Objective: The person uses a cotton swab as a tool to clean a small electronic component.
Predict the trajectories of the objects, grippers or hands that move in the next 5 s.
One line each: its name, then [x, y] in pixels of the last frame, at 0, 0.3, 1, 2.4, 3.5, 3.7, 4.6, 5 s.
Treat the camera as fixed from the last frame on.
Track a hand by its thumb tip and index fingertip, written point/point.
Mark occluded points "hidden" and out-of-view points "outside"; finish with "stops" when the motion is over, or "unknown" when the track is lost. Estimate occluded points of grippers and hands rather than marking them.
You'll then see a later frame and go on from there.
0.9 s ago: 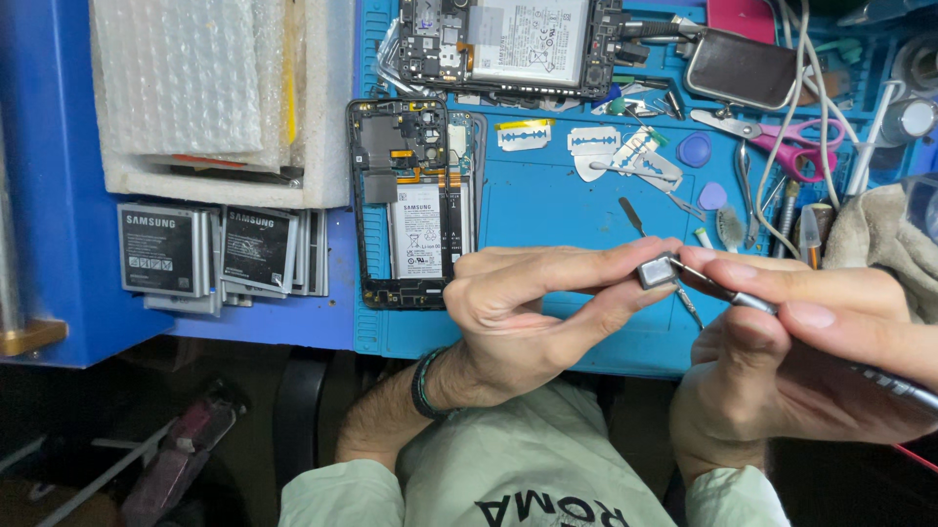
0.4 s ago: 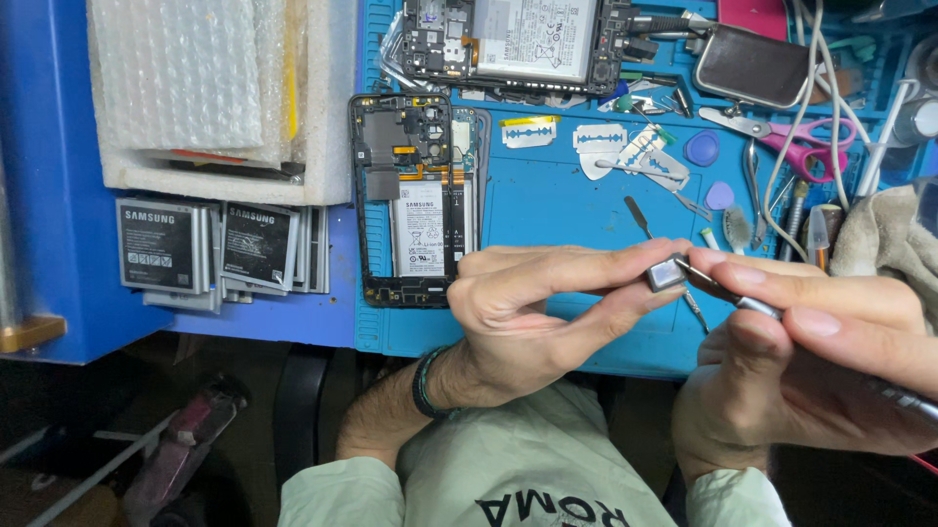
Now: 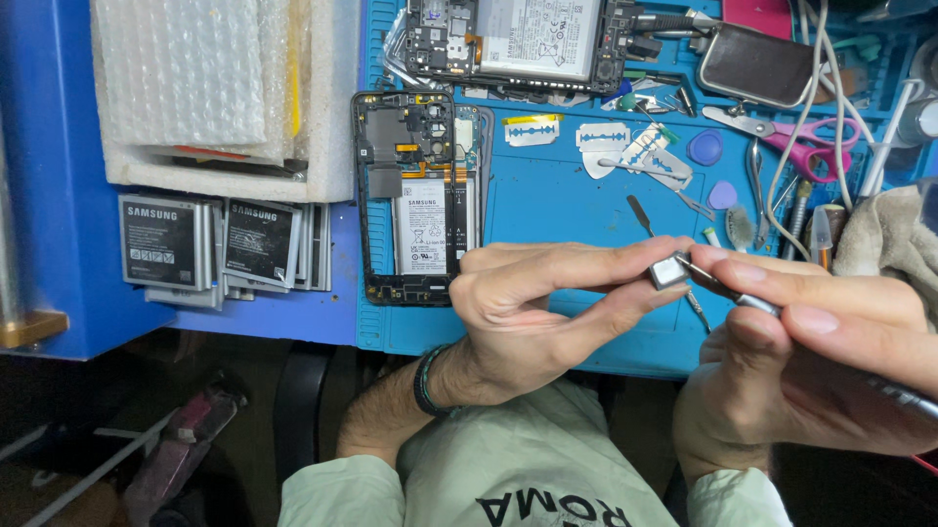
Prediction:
small rectangular speaker component: [668, 271] [668, 270] [667, 270] [667, 271] [662, 276] [647, 275] [683, 272] [680, 279]
metal precision screwdriver: [809, 332] [808, 334] [807, 337] [809, 345] outside outside outside [928, 377]
left hand: [673, 284]/[662, 253] [674, 281]/[661, 249] [672, 280]/[662, 251] [670, 282]/[663, 249] [672, 291]/[659, 257] [659, 286]/[640, 246] [686, 295]/[678, 254] [677, 294]/[670, 261]
right hand: [766, 293]/[795, 323] [761, 296]/[783, 321] [755, 291]/[771, 318] [745, 307]/[761, 308] outside [925, 294]/outside outside/[932, 302] [899, 356]/[926, 341]

